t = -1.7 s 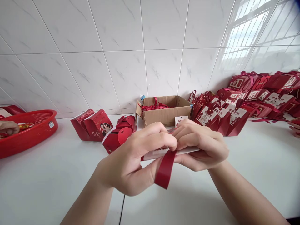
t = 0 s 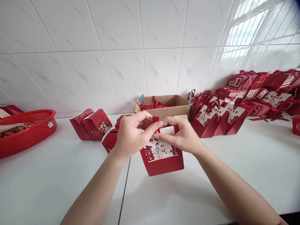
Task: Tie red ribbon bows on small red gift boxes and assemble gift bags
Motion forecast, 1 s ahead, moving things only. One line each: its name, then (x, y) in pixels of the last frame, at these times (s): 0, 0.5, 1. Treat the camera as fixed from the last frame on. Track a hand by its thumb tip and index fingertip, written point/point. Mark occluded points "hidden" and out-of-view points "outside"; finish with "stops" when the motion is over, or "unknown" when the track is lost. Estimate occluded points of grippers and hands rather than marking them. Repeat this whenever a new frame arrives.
right hand: (154, 139)/(158, 132) (156, 136)/(161, 134) (159, 133)/(168, 133)

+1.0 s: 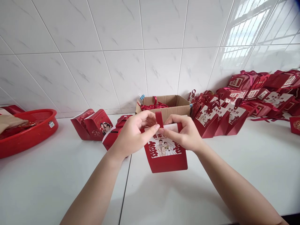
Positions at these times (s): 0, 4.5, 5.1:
red gift bag with white cut-out wedding flap: (166, 149) (256, 132) (256, 132)
dark red handle strap: (159, 119) (271, 114) (271, 114)
red gift bag with bride and groom picture: (99, 124) (133, 113) (160, 131)
left hand: (161, 125)/(161, 124) (119, 99)/(103, 95) (156, 117)/(154, 114)
right hand: (159, 133)/(168, 133) (176, 102)/(185, 82) (167, 119)/(163, 115)

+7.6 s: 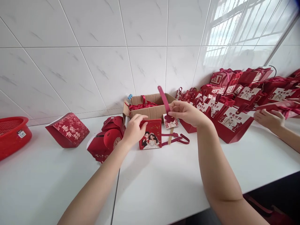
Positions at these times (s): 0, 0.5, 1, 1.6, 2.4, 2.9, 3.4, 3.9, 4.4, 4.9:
dark red handle strap: (165, 103) (144, 99) (140, 98) (142, 115) (144, 126) (151, 126) (142, 126) stops
left hand: (146, 122)/(148, 119) (153, 124)/(148, 126) (146, 120)/(146, 123) (141, 119)/(141, 126) (143, 124)/(141, 133) (142, 118)/(145, 124) (146, 129)/(143, 127) (146, 127)/(144, 122) (146, 127)/(146, 126) (145, 128)/(146, 127)
right hand: (168, 114)/(169, 114) (149, 115)/(151, 114) (148, 116)/(145, 114) (145, 125)/(141, 118) (150, 124)/(145, 131) (155, 125)/(150, 129) (156, 127)/(151, 130) (154, 130)/(150, 131) (156, 127)/(151, 130) (149, 125)/(147, 123)

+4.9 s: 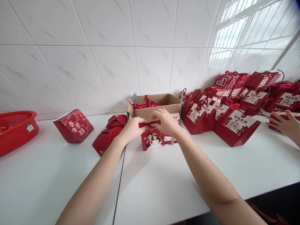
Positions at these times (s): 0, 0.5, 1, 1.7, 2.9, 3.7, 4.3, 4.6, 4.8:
red gift bag with bride and groom picture: (153, 137) (153, 137) (153, 123) (156, 119) (136, 134) (138, 139) stops
dark red handle strap: (146, 124) (147, 125) (159, 109) (167, 106) (132, 130) stops
left hand: (149, 126)/(150, 125) (151, 130)/(149, 125) (164, 132)/(156, 139) (160, 130)/(157, 134) (134, 120)/(140, 118) (140, 125)/(142, 124) (140, 126)/(146, 124) stops
right hand: (154, 124)/(152, 122) (153, 123)/(151, 124) (159, 112)/(158, 112) (164, 107)/(165, 107) (152, 126)/(145, 138) (154, 126)/(148, 137) (153, 126)/(150, 134) stops

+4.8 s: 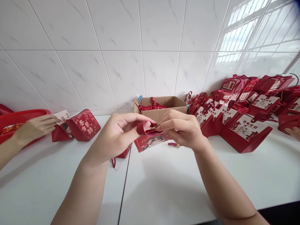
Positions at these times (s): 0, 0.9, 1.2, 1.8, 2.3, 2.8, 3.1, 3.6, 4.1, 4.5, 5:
red gift bag with bride and groom picture: (150, 137) (157, 131) (159, 129) (159, 129) (159, 130) (152, 143) (148, 141) (150, 143) (152, 146) (151, 149) (156, 145)
dark red handle strap: (142, 128) (142, 128) (142, 130) (143, 129) (143, 122) (143, 114) (141, 112) (142, 116) (143, 116) (147, 118) (147, 116)
left hand: (150, 125)/(155, 124) (147, 127)/(157, 124) (148, 127)/(160, 128) (149, 126)/(159, 126) (153, 125)/(148, 116) (148, 116)/(148, 117) (147, 112)/(144, 116) (150, 117)/(148, 120) (152, 117)/(150, 120) (153, 118)/(151, 122) (154, 118)/(152, 118)
right hand: (163, 127)/(160, 135) (160, 125)/(161, 121) (161, 127)/(159, 124) (160, 127)/(160, 126) (162, 124)/(159, 127) (153, 126)/(155, 122) (150, 121)/(153, 120) (148, 130)/(152, 126) (150, 131)/(155, 128) (148, 135)/(156, 132) (151, 131)/(157, 130)

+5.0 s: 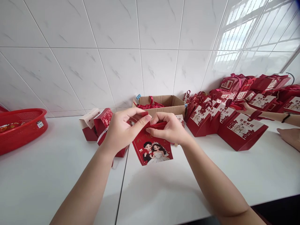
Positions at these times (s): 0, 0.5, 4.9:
red gift bag with bride and groom picture: (153, 144) (226, 138) (227, 135)
dark red handle strap: (144, 115) (243, 121) hidden
cream and red gift bag with cartoon couple: (90, 126) hidden (91, 105)
left hand: (150, 117)/(149, 117) (127, 108)/(125, 98) (59, 90)/(25, 86)
right hand: (148, 131)/(154, 129) (235, 124)/(244, 126) (164, 148)/(162, 140)

